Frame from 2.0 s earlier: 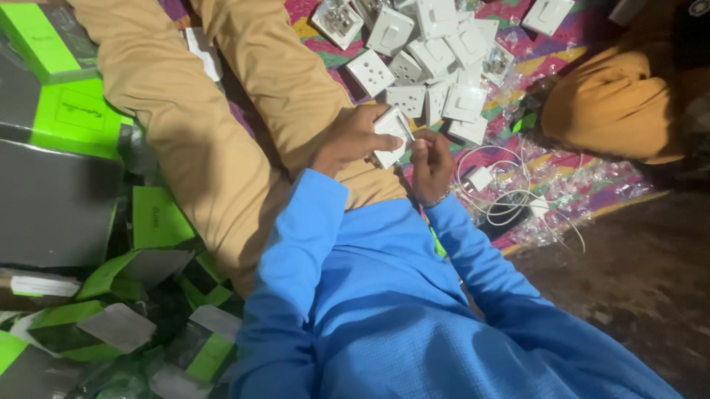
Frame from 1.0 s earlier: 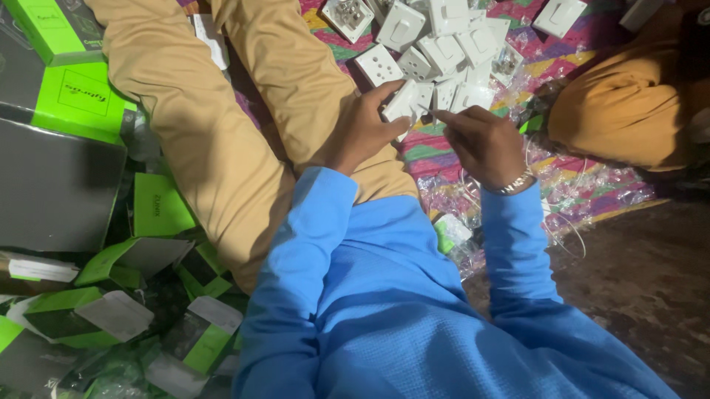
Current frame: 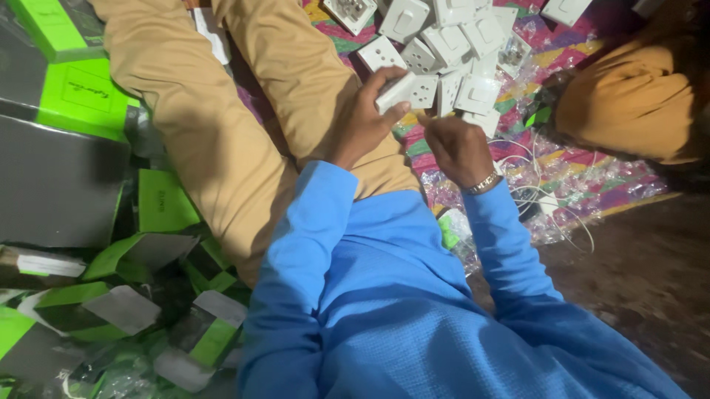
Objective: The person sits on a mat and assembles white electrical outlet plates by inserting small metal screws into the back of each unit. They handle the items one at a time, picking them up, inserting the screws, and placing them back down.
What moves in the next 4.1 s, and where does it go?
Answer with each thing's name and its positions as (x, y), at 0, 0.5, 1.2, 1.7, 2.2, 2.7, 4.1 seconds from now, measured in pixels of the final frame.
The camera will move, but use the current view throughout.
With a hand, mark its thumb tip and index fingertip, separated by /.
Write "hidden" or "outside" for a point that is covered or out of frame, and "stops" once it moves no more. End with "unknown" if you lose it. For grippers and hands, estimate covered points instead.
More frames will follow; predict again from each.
white outlet plate: (395, 92) (394, 101) (405, 106) (379, 103) (377, 113) (396, 116) (387, 95)
thin metal screwdriver: (426, 115) (428, 100) (452, 54) (420, 77) (430, 59) hidden (453, 117)
clear plastic wrapper: hidden hidden hidden (395, 106) (397, 85) (422, 86) hidden
left hand: (406, 105)/(397, 73) (404, 97)/(396, 78) (404, 97)/(409, 82) (386, 104)/(386, 76) (375, 87)/(400, 96) (404, 112)/(409, 93) (390, 80)/(389, 70)
right hand: (428, 132)/(420, 119) (417, 103)/(422, 92) (443, 76)/(438, 84) (404, 95)/(406, 100) (420, 79)/(422, 67) (454, 59)/(457, 50) (443, 141)/(448, 122)

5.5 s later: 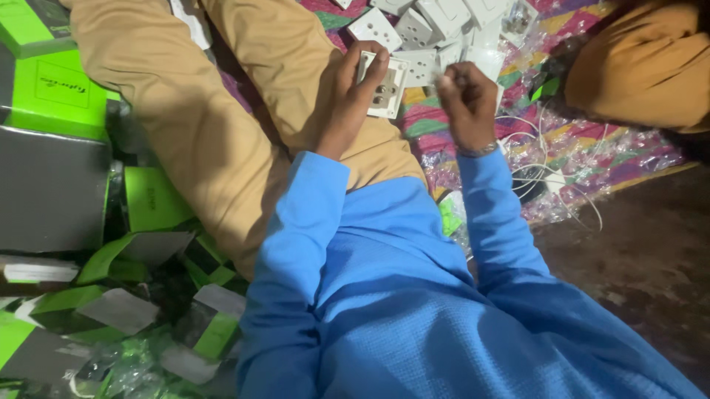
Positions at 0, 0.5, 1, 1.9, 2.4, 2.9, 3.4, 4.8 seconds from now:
white outlet plate: (382, 85) (389, 81) (466, 76) (585, 15) stops
white outlet plate: (484, 63) (484, 63) (474, 65) (456, 69) (367, 71) (368, 75) (363, 66) (368, 79)
thin metal screwdriver: hidden hidden hidden hidden (384, 83) (386, 87) (385, 102) (396, 52)
left hand: (382, 58)/(384, 56) (384, 64)/(383, 54) (369, 58)/(380, 49) (404, 84)/(400, 58) (355, 48)/(389, 55) (366, 58)/(389, 61) (333, 51)/(371, 45) (350, 60)/(373, 60)
right hand: (437, 77)/(438, 81) (419, 96)/(418, 88) (471, 92)/(475, 94) (443, 104)/(451, 81) (394, 107)/(384, 66) (398, 110)/(386, 63) (396, 122)/(389, 96) (377, 85)/(389, 58)

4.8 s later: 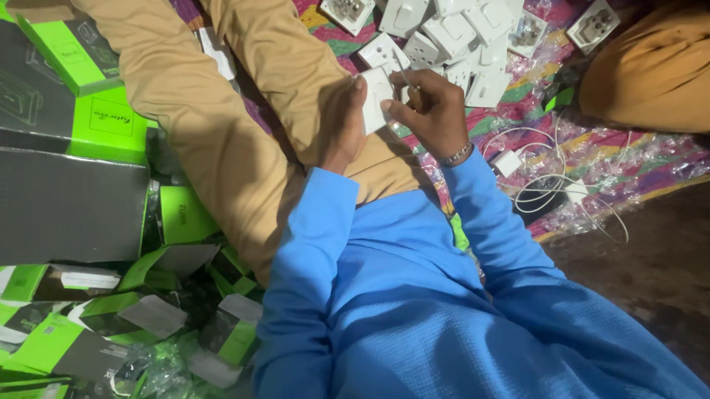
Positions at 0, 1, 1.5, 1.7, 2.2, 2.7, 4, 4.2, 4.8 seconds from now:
white outlet plate: (375, 100) (388, 97) (407, 92) (405, 105) (401, 102) (401, 90) (404, 88) (376, 69) (378, 73)
thin metal screwdriver: (403, 73) (440, 62) (455, 75) (464, 71) (446, 71) (426, 70) (415, 84) (413, 87) (400, 84)
left hand: (359, 82)/(383, 81) (394, 106)/(397, 75) (397, 103)/(400, 79) (396, 111)/(402, 87) (393, 109)/(394, 93) (396, 98)/(395, 81) (398, 96)/(400, 74) (357, 74)/(368, 50) (376, 78)/(375, 60)
right hand: (386, 104)/(396, 79) (434, 70)/(426, 62) (438, 82)/(438, 86) (447, 70)/(442, 83) (403, 117)/(401, 99) (410, 91)/(403, 75) (402, 91)/(395, 92) (415, 99)/(406, 85) (404, 104)/(402, 86)

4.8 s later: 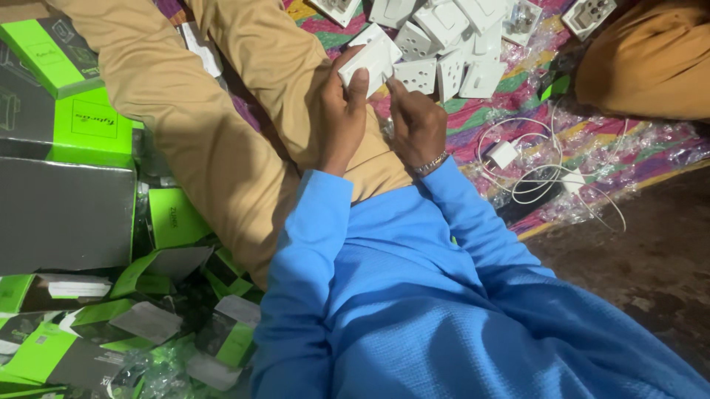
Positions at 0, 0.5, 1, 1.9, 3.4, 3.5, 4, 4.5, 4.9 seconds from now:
white outlet plate: (368, 67) (377, 75) (389, 72) (380, 80) (397, 111) (394, 110) (371, 89) (378, 93) (389, 92)
thin metal screwdriver: (392, 78) (402, 77) (419, 64) hidden hidden hidden hidden hidden hidden
clear plastic wrapper: hidden hidden hidden (394, 76) (411, 56) (412, 62) hidden hidden hidden
left hand: (367, 72)/(365, 53) (373, 73)/(374, 56) (385, 81)/(385, 60) (375, 79)/(370, 54) (402, 123)/(383, 54) (403, 122)/(378, 52) (380, 85)/(354, 36) (382, 79)/(372, 65) (386, 87)/(382, 63)
right hand: (396, 98)/(394, 79) (397, 85)/(397, 84) (408, 71)/(409, 84) (403, 82)/(409, 78) (451, 1)/(448, 10) (454, 4)/(452, 11) (508, 50)/(514, 54) (401, 120)/(411, 99) (400, 104)/(407, 89)

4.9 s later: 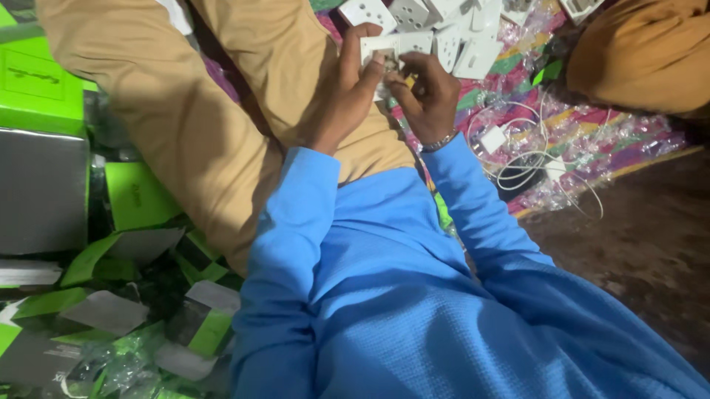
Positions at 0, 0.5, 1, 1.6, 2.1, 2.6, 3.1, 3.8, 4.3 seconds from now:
white outlet plate: (382, 64) (377, 59) (376, 72) (409, 89) hidden hidden hidden hidden hidden
thin metal screwdriver: hidden hidden hidden hidden hidden hidden (392, 49) (485, 59) hidden
left hand: (379, 57)/(375, 31) (381, 60)/(372, 38) (376, 51)/(357, 66) (402, 83)/(400, 46) (374, 58)/(380, 34) (419, 107)/(400, 98) (396, 99)/(381, 105) (72, 115)/(94, 75) (369, 50)/(366, 41)
right hand: (392, 79)/(400, 63) (393, 86)/(397, 87) (444, 98)/(447, 97) (417, 87)/(418, 60) (601, 15)/(568, 26) (433, 22)/(417, 40) (379, 49)/(365, 64) (454, 68)/(506, 48) (470, 53)/(492, 62)

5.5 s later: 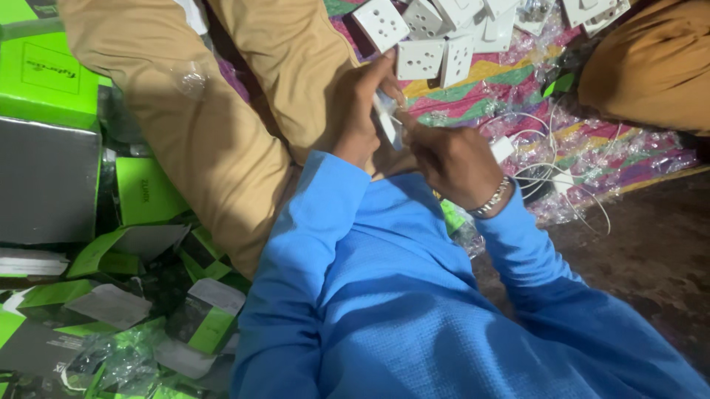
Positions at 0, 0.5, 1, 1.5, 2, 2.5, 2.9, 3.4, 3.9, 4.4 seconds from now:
white outlet plate: (385, 120) (380, 120) (386, 122) (389, 117) (374, 124) (380, 130) (410, 84) (408, 99) (421, 119) (402, 79)
thin metal screwdriver: (397, 121) (409, 133) (401, 116) (401, 108) (442, 82) (408, 132) (441, 77) (451, 71) (461, 65) hidden
left hand: (383, 52)/(388, 89) (367, 52)/(372, 85) (382, 63)/(390, 95) (384, 61)/(391, 93) (364, 65)/(368, 100) (387, 84)/(386, 104) (421, 100)/(406, 48) (411, 115)/(421, 71) (428, 142)/(441, 98) (410, 108)/(405, 43)
right hand: (418, 153)/(408, 140) (424, 142)/(421, 135) (397, 135)/(395, 104) (403, 133)/(402, 107) (422, 111)/(410, 103) (391, 142)/(389, 149) (426, 98)/(424, 101) (466, 51)/(457, 57) (463, 46)/(464, 43) (462, 32)/(449, 47)

